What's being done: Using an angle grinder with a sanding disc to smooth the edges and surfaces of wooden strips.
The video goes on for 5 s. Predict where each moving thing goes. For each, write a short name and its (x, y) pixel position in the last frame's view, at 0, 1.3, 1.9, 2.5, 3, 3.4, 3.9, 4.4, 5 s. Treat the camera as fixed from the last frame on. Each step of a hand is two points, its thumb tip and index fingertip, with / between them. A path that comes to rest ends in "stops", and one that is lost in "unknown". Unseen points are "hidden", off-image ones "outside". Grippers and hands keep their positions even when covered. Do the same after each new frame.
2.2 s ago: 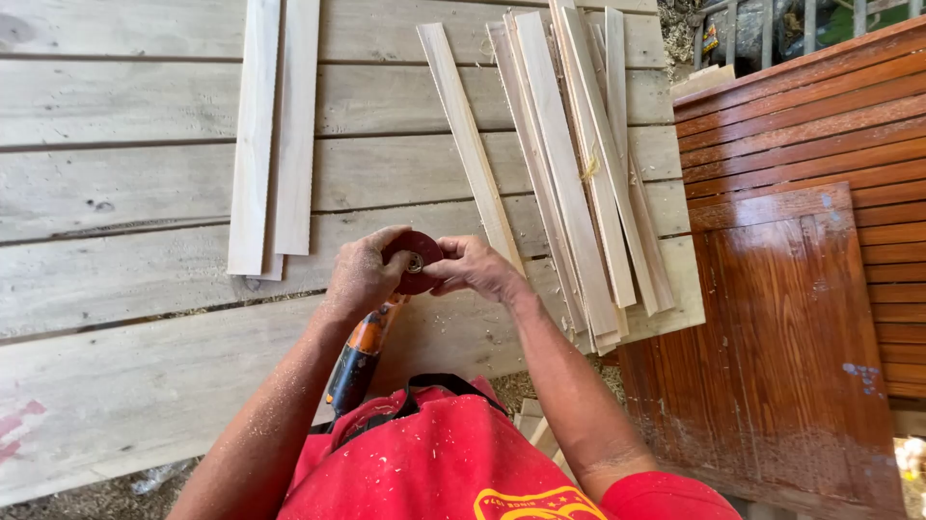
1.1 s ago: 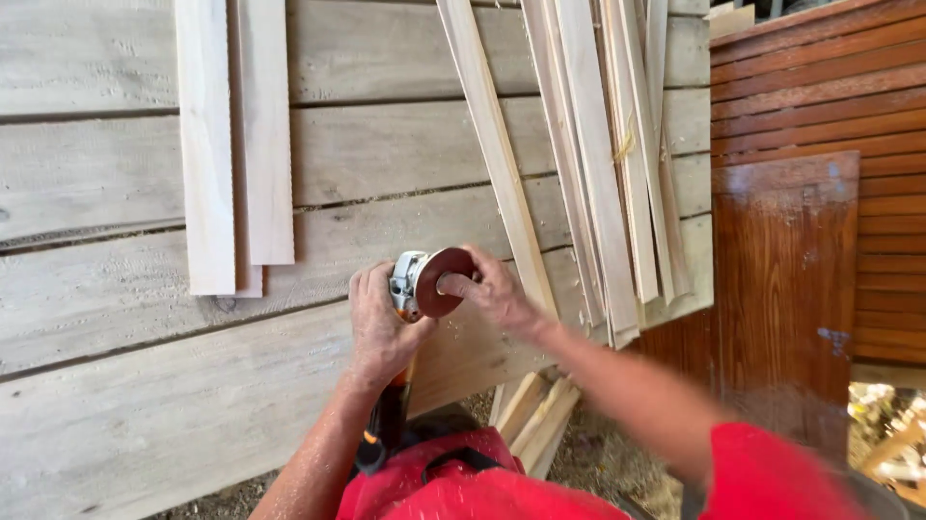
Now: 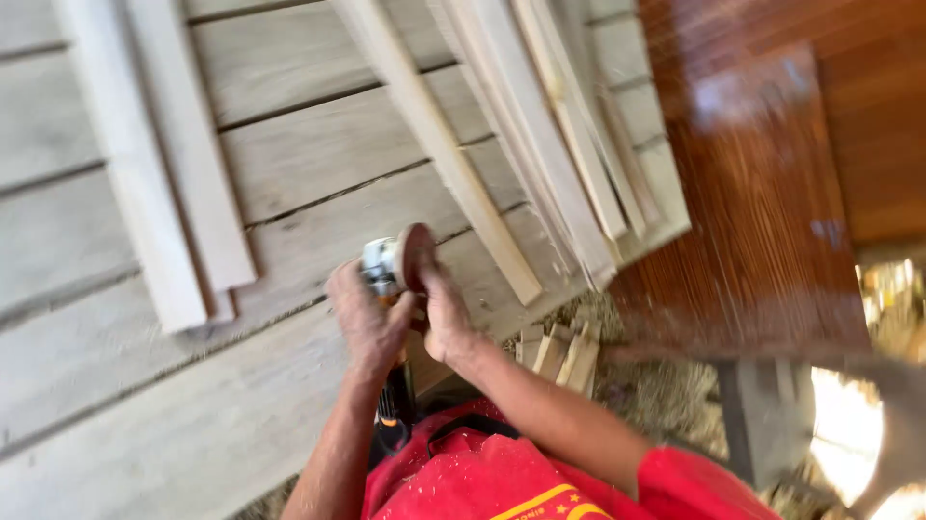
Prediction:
orange and black angle grinder: (389, 329) (380, 343) (391, 344) (390, 334) (392, 339) (388, 339) (389, 339) (401, 330) (408, 343)
dark red sanding disc: (417, 257) (420, 275) (430, 268) (439, 279) (418, 271) (409, 274) (414, 277) (422, 264) (413, 271)
left hand: (407, 291)/(366, 260) (420, 299)/(381, 268) (416, 299)/(373, 265) (431, 300)/(393, 265) (416, 300)/(372, 268) (415, 298)/(372, 271) (417, 301)/(374, 274) (420, 291)/(367, 265) (422, 297)/(378, 278)
right hand: (423, 259)/(411, 259) (418, 270)/(416, 250) (432, 268)/(444, 264) (435, 278)/(436, 274) (414, 272)/(403, 274) (436, 272)/(442, 256) (418, 284)/(415, 256) (406, 274)/(390, 276) (429, 268)/(414, 294)

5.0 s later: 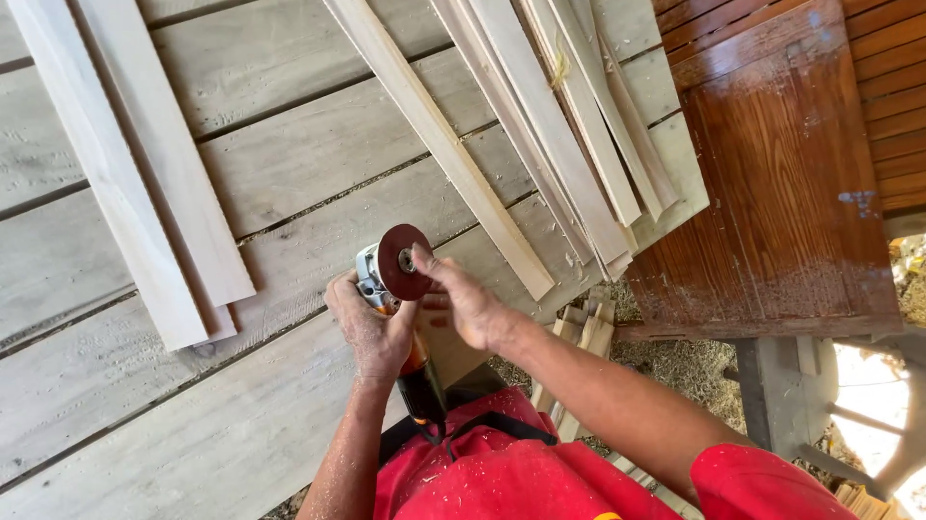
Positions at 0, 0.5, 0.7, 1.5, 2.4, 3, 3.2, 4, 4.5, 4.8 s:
orange and black angle grinder: (405, 339) (405, 337) (404, 339) (393, 324) (403, 342) (404, 341) (406, 345) (402, 344) (400, 349) (393, 350)
dark red sanding disc: (405, 261) (405, 266) (420, 273) (414, 255) (396, 266) (430, 267) (430, 269) (440, 270) (428, 277) (412, 280)
left hand: (416, 289)/(367, 272) (420, 289)/(368, 273) (424, 298)/(369, 273) (418, 296)/(352, 259) (414, 295)/(363, 272) (429, 305)/(377, 270) (431, 309)/(376, 273) (431, 305)/(372, 278) (428, 313)/(373, 284) (421, 312)/(364, 282)
right hand: (422, 259)/(407, 285) (409, 280)/(390, 234) (419, 272)/(414, 241) (414, 251)/(401, 253) (434, 296)/(401, 264) (463, 319)/(423, 285) (426, 328)/(437, 276) (502, 294)/(433, 281) (446, 331)/(427, 288) (478, 283)/(400, 275)

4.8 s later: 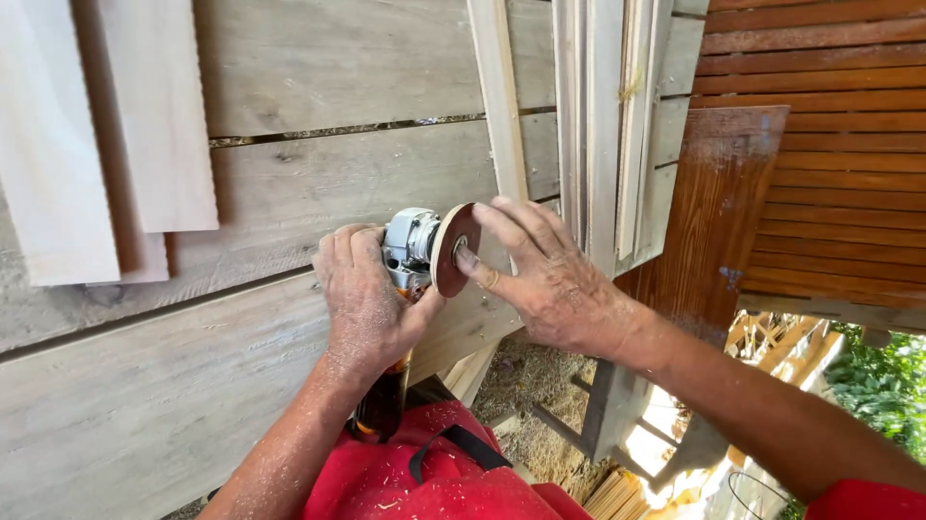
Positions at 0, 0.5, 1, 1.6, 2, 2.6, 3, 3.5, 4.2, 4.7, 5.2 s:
orange and black angle grinder: (399, 321) (399, 314) (389, 320) (406, 307) (395, 322) (398, 322) (406, 307) (404, 302) (409, 299) (412, 298) (404, 312)
dark red sanding disc: (457, 250) (473, 252) (462, 249) (463, 242) (456, 251) (462, 253) (454, 230) (440, 213) (418, 216) (421, 218) (428, 220)
left hand: (440, 286)/(387, 231) (436, 278)/(395, 239) (430, 284)/(391, 226) (433, 281)/(393, 219) (429, 281)/(387, 233) (435, 286)/(395, 237) (444, 271)/(400, 223) (425, 255)/(375, 212) (430, 252)/(378, 220) (434, 249)/(384, 208) (431, 255)/(380, 217)
right hand: (522, 273)/(458, 243) (484, 307)/(460, 294) (516, 276)/(466, 249) (440, 335)/(454, 244) (493, 300)/(468, 254) (458, 254)/(455, 217) (465, 248)/(464, 225) (462, 220)/(419, 214) (490, 203)/(491, 174) (427, 230)/(430, 219) (492, 185)/(493, 163)

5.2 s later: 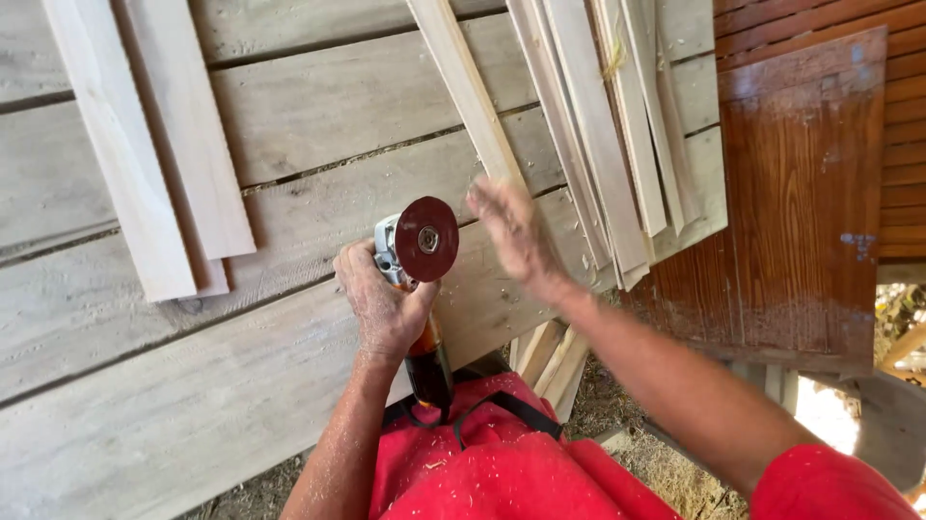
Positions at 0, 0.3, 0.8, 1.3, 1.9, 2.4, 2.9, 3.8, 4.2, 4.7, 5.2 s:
orange and black angle grinder: (417, 321) (419, 322) (417, 318) (420, 314) (414, 326) (408, 314) (402, 319) outside (686, 484) (703, 432) (681, 435)
dark red sanding disc: (427, 238) (426, 243) (435, 235) (442, 229) (430, 239) (420, 248) (404, 234) (766, 463) (784, 440) (773, 380) (752, 385)
single pale wooden strip: (477, 116) (477, 116) (477, 116) (477, 116) (477, 116) (477, 116) (477, 116) (477, 116) (477, 116) (477, 116) (495, 142)
stack of three pale wooden strips: (152, 133) (152, 133) (152, 133) (152, 133) (152, 133) (152, 133) (152, 133) outside (182, 11) stops
left hand: (436, 269)/(385, 243) (437, 267)/(388, 245) (439, 265)/(386, 243) (446, 256)/(388, 237) (432, 273)/(408, 249) (437, 268)/(383, 238) (421, 271)/(378, 244) (251, 207)/(161, 133) outside/(587, 443) (624, 478)/(631, 432) (557, 253)/(474, 206)
right hand: (476, 198)/(488, 177) (418, 253)/(396, 211) (468, 199)/(468, 204) (444, 215)/(433, 207) (393, 321)/(398, 263) (394, 177)/(418, 220) (451, 313)/(438, 276) outside/(667, 485) (713, 483)/(697, 450) (718, 415)/(702, 398) (690, 427)/(684, 415)

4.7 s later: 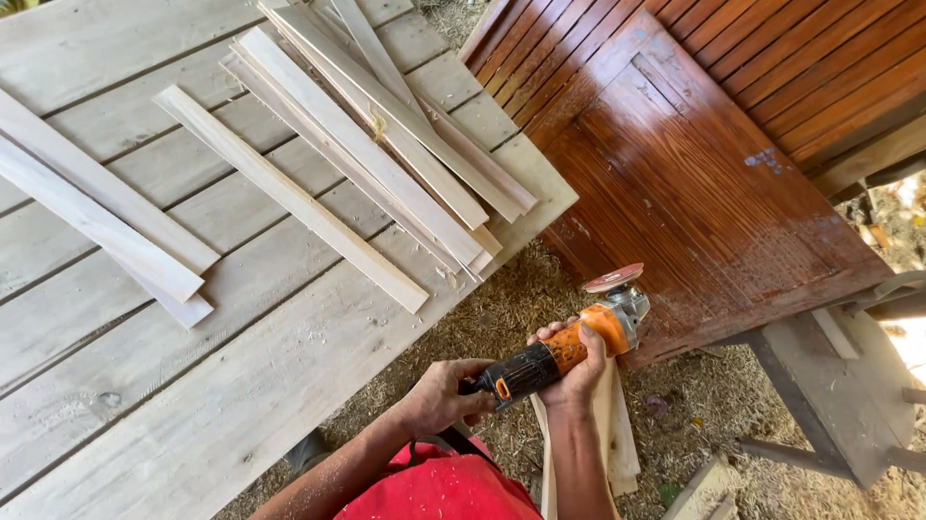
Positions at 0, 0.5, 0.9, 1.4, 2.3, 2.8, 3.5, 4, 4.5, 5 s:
orange and black angle grinder: (570, 347) (594, 370) (605, 396) (476, 399) (321, 382) (182, 468) (220, 448) (341, 350) (393, 323) (324, 373)
dark red sanding disc: (613, 277) (626, 296) (592, 328) (437, 331) (264, 355) (127, 469) (163, 444) (291, 333) (347, 296) (274, 356)
single pale wooden strip: (291, 198) (281, 198) (263, 263) (242, 501) (103, 478) (98, 489) (132, 465) (184, 437) (195, 437) (183, 439)
left hand: (495, 409)/(504, 372) (401, 259)/(325, 252) (334, 374)/(292, 348) outside outside outside outside outside outside outside
right hand: (583, 328)/(574, 323) (592, 357)/(593, 352) (577, 405)/(588, 373) (458, 404)/(466, 380) (303, 405)/(331, 368) (183, 503)/(186, 444) (220, 482)/(223, 424) (332, 380)/(349, 336) (375, 344)/(405, 315) (319, 402)/(331, 357)

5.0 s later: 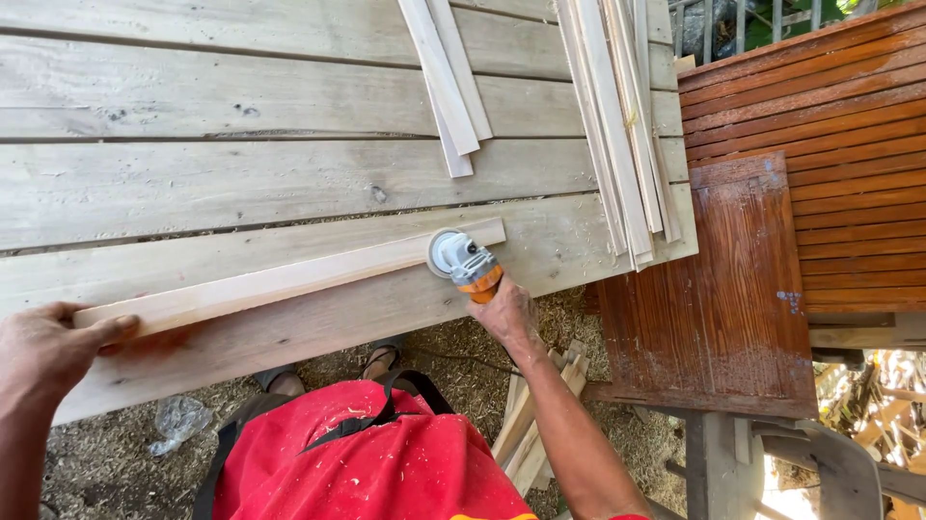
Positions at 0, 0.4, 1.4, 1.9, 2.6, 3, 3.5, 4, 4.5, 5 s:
orange and black angle grinder: (483, 286) (388, 309) (533, 274) (428, 285) (282, 335) (259, 339) (244, 339) (319, 326) (482, 271) (556, 310)
dark red sanding disc: (449, 253) (338, 285) (503, 240) (383, 260) (216, 320) (187, 327) (169, 331) (258, 310) (445, 241) (533, 260)
single pale wooden strip: (297, 279) (301, 276) (294, 278) (342, 268) (315, 277) (317, 274) (313, 276) (322, 275) (337, 275) (296, 299)
left hand: (126, 325)/(94, 323) (138, 327)/(104, 327) (118, 329)/(81, 330) (168, 326)/(174, 320) (115, 302)/(172, 312) (100, 297)/(181, 312) (85, 295)/(177, 312) (163, 334)/(166, 334) (159, 341)/(157, 334) (64, 357)/(63, 362)
right hand: (473, 305)/(492, 277) (382, 335)/(397, 292) (517, 288)/(539, 271) (418, 312)/(437, 277) (276, 363)/(287, 307) (254, 366)/(262, 312) (241, 367)/(249, 314) (314, 354)/(326, 305) (469, 292)/(487, 275) (534, 311)/(548, 307)

